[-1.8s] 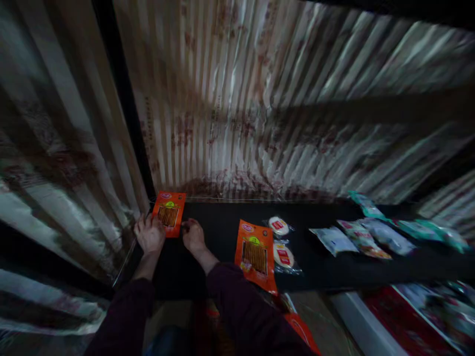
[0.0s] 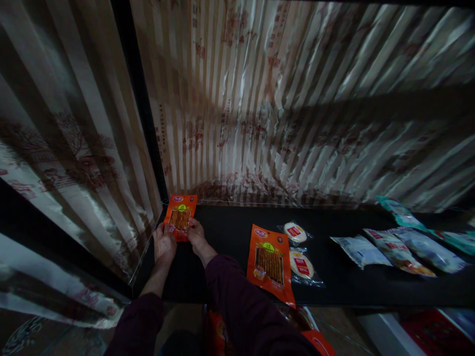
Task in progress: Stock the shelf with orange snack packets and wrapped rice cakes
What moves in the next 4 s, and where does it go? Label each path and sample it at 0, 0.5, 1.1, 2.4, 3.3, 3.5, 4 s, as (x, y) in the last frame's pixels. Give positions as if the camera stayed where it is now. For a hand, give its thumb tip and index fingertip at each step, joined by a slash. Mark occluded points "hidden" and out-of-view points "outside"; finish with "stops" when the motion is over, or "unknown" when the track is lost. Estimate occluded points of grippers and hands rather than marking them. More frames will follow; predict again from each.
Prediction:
orange snack packet: (180, 217) (180, 216) (181, 218) (187, 235) stops
left hand: (169, 234)/(170, 225) (176, 234)/(176, 225) (179, 234)/(176, 226) outside/(242, 344) outside outside outside

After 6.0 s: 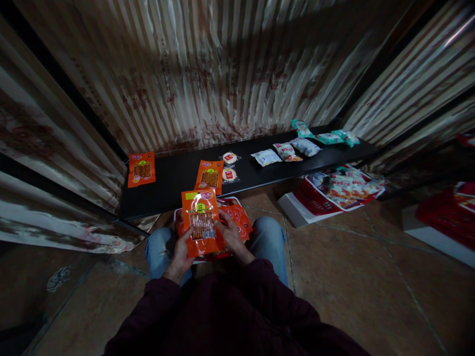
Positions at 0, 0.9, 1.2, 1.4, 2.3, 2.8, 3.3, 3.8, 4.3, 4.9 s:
orange snack packet: (201, 222) (208, 223) (205, 215) (206, 212) (202, 213) (185, 212) (166, 202) (150, 191) (143, 181) (138, 173)
left hand: (194, 226)/(199, 225) (201, 226)/(205, 221) (203, 225)/(206, 216) (205, 225)/(206, 214) (199, 223)/(192, 216) (182, 219)/(177, 217) (163, 211)/(161, 208) (148, 200)/(146, 198) (138, 192)/(134, 187) (132, 183)/(133, 178)
right hand: (216, 221)/(216, 212) (221, 221)/(214, 213) (211, 221)/(209, 209) (208, 224)/(207, 208) (213, 213)/(208, 216) (197, 212)/(194, 212) unknown

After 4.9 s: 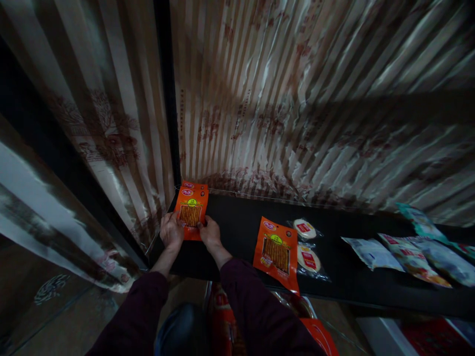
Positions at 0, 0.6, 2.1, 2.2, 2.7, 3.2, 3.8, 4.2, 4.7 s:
left hand: (176, 220)/(179, 212) (179, 215)/(181, 208) (186, 213)/(185, 206) (188, 213)/(186, 206) (190, 218)/(194, 212) (188, 233)/(191, 228) outside/(247, 329) outside/(247, 339) outside
right hand: (200, 224)/(199, 220) (200, 219)/(200, 217) (198, 216)/(199, 211) (198, 219)/(199, 211) (197, 235)/(194, 222) (202, 273)/(198, 262) outside/(240, 341) outside outside/(279, 355)

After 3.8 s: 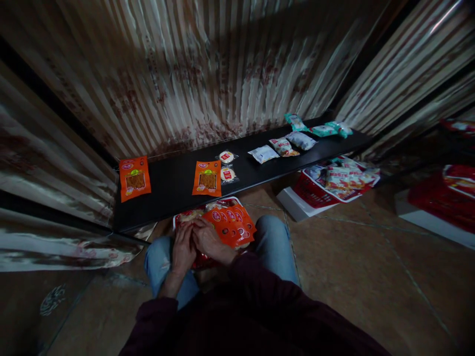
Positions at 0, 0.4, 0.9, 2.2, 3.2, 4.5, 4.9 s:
orange snack packet: (210, 223) (210, 223) (210, 242) (197, 235) (195, 239) (188, 238) (184, 240)
left hand: (191, 239)/(193, 225) (206, 253)/(199, 231) (208, 258)/(202, 238) (184, 233)/(190, 231) (190, 237)/(190, 231) (190, 238)/(188, 229) (196, 236)/(194, 229)
right hand: (194, 236)/(190, 233) (212, 242)/(211, 229) (216, 238)/(213, 227) (218, 222)/(215, 217) (214, 226)/(210, 223) (211, 223)/(209, 212) (203, 226)/(199, 216)

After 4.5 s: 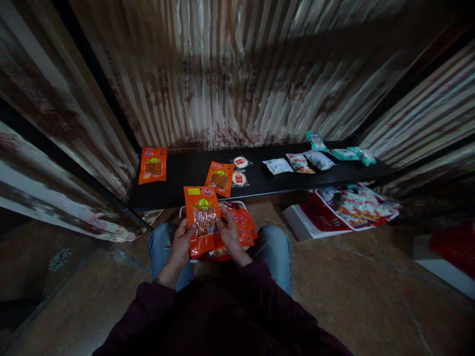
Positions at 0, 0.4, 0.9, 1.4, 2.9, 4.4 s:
orange snack packet: (203, 220) (203, 217) (210, 212) (208, 216) (168, 192) (155, 169)
left hand: (199, 225)/(197, 218) (205, 225)/(203, 218) (217, 235)/(215, 221) (200, 228)/(200, 218) (156, 195)/(155, 192) (142, 175)/(144, 170)
right hand: (218, 218)/(218, 208) (212, 218)/(209, 209) (212, 220)/(207, 217) unknown

